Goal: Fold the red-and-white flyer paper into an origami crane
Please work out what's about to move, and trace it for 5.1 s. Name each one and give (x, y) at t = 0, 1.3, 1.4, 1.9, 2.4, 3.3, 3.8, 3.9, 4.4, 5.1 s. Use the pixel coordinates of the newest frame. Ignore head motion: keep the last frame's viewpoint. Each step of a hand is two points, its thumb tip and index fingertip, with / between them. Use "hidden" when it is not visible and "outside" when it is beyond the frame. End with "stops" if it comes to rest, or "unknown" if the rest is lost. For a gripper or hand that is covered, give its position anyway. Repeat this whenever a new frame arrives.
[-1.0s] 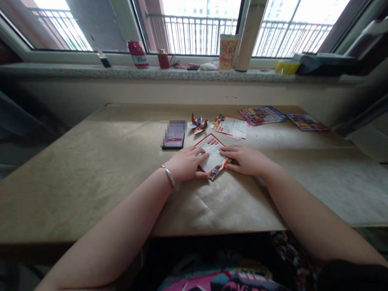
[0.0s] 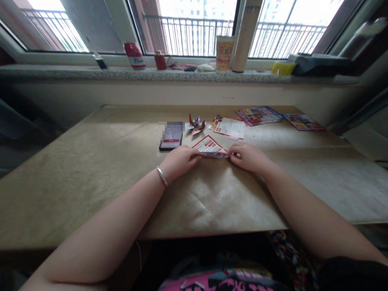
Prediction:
left hand: (200, 158)/(201, 158) (211, 173)/(214, 154) (211, 173)/(214, 154) (210, 169)/(211, 152) (207, 167)/(210, 150) (208, 164)/(214, 155) (211, 164)/(214, 166) (211, 164)/(213, 168) (206, 161)/(203, 162) (203, 158)/(198, 159)
right hand: (231, 156)/(228, 158) (223, 153)/(220, 146) (224, 152)/(220, 146) (230, 153)/(221, 147) (228, 151)/(221, 150) (226, 159)/(225, 161) (225, 162)/(224, 164) (226, 162)/(223, 164) (226, 161)/(223, 164) (225, 159)/(219, 156)

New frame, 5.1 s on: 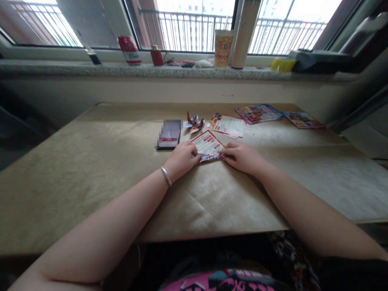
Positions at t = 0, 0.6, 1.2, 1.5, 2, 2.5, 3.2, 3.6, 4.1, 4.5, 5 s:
left hand: (201, 157)/(197, 159) (200, 154)/(196, 157) (201, 155)/(204, 155) (204, 163)/(205, 156) (204, 162)/(205, 154) (209, 166)/(209, 152) (213, 167)/(215, 154) stops
right hand: (224, 158)/(218, 155) (222, 157)/(216, 157) (222, 156)/(217, 156) (222, 157)/(217, 155) (222, 155)/(216, 154) (224, 156)/(219, 156) (226, 156)/(218, 157) (225, 157)/(217, 157) (231, 156)/(223, 157) (241, 154)/(233, 158) (231, 154)/(220, 155)

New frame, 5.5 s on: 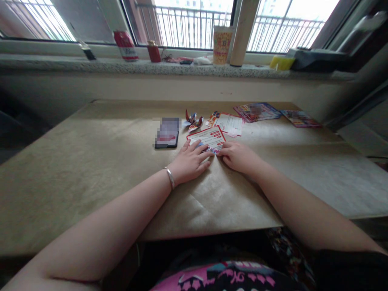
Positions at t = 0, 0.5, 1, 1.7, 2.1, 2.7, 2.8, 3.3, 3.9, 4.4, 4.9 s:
left hand: (210, 163)/(213, 155) (208, 156)/(210, 154) (197, 150)/(194, 156) (195, 154)/(193, 154) (197, 154)/(195, 155) (207, 156)/(205, 157) (206, 156)/(204, 158) (208, 158)/(207, 160) (200, 151)/(197, 153) (198, 150)/(196, 151) (197, 148)/(195, 150)
right hand: (223, 156)/(217, 158) (223, 156)/(217, 157) (224, 156)/(218, 157) (222, 157)/(219, 156) (218, 156)/(215, 156) (219, 156)/(218, 157) (217, 158)/(216, 158) (217, 160)/(217, 161) (227, 157)/(227, 157) (233, 156)/(232, 157) (236, 156)/(235, 156)

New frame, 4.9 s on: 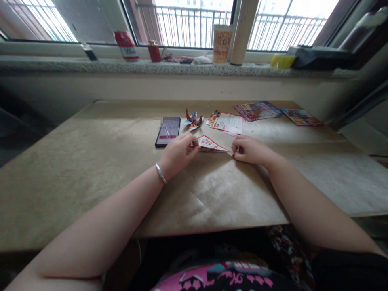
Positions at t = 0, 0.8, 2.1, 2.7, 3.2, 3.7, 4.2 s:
red-and-white flyer paper: (210, 145) (210, 145) (214, 146) (211, 149) (213, 146) (215, 147) (219, 148)
left hand: (197, 147)/(195, 148) (206, 156)/(201, 157) (205, 159)/(207, 154) (205, 156)/(205, 143) (204, 159)/(207, 154) (203, 160)/(206, 158) (205, 164)/(211, 156)
right hand: (236, 155)/(235, 155) (219, 157)/(219, 158) (229, 151)/(222, 150) (221, 161)/(215, 154) (224, 161)/(218, 155) (224, 160)/(223, 161) (226, 155)/(228, 158)

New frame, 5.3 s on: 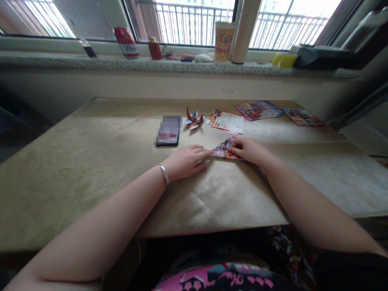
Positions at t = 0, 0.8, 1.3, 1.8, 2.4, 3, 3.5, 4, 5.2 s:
red-and-white flyer paper: (225, 150) (221, 151) (221, 151) (220, 151) (218, 153) (218, 152) (218, 152) (218, 152) (217, 140)
left hand: (206, 166)/(214, 152) (210, 170)/(215, 154) (209, 168)/(213, 159) (209, 169)/(213, 158) (210, 169)/(214, 157) (210, 168)/(211, 159) (211, 166)/(210, 159) (205, 160)/(208, 160) (206, 164)/(209, 163)
right hand: (229, 150)/(232, 153) (222, 151)/(224, 150) (223, 153)/(225, 153) (224, 151)/(227, 153) (219, 152)/(224, 153) (220, 152)/(224, 154) (221, 152)/(225, 153) (221, 152)/(225, 153) (217, 152)/(210, 157)

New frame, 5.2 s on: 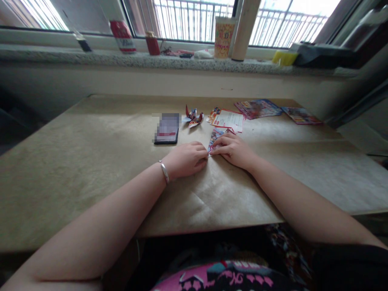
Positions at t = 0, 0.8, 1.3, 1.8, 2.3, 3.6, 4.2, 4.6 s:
left hand: (206, 162)/(208, 161) (207, 164)/(212, 161) (210, 157)/(211, 159) (212, 157)/(215, 153) (213, 157)/(215, 150) stops
right hand: (217, 151)/(210, 155) (221, 151)/(213, 152) (221, 152)/(214, 152) (220, 151)/(214, 152) (219, 155)/(214, 155) (229, 140)/(224, 140) (230, 137)/(227, 136) (233, 136)/(231, 135)

